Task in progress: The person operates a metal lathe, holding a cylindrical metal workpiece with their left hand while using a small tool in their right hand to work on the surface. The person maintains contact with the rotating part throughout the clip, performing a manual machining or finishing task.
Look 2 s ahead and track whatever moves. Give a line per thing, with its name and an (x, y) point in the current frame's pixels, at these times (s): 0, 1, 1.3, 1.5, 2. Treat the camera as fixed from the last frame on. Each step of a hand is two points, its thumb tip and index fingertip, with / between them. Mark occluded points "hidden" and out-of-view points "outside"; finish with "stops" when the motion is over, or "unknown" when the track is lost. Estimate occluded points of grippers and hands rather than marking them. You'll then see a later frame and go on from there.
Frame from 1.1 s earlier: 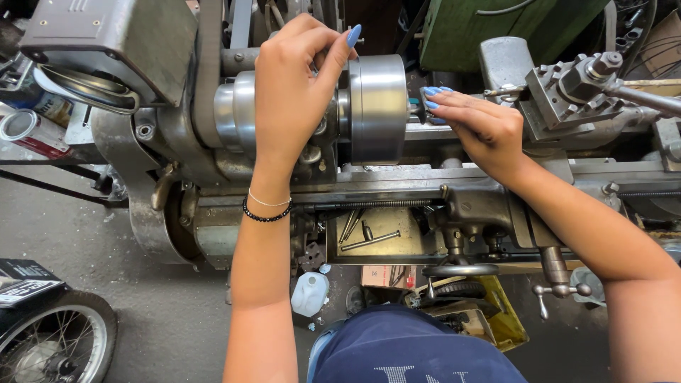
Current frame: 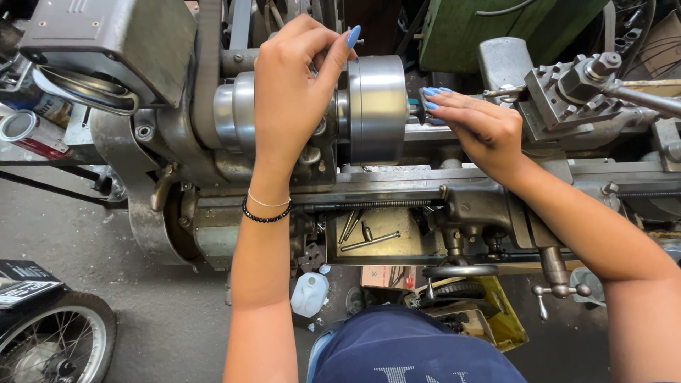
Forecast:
small gray abrasive piece: (428, 105) (428, 105) (432, 95) (451, 76) (428, 101)
right hand: (447, 115)/(435, 113) (446, 113)/(433, 114) (450, 104)/(439, 99) (470, 82)/(459, 77) (444, 103)/(431, 103)

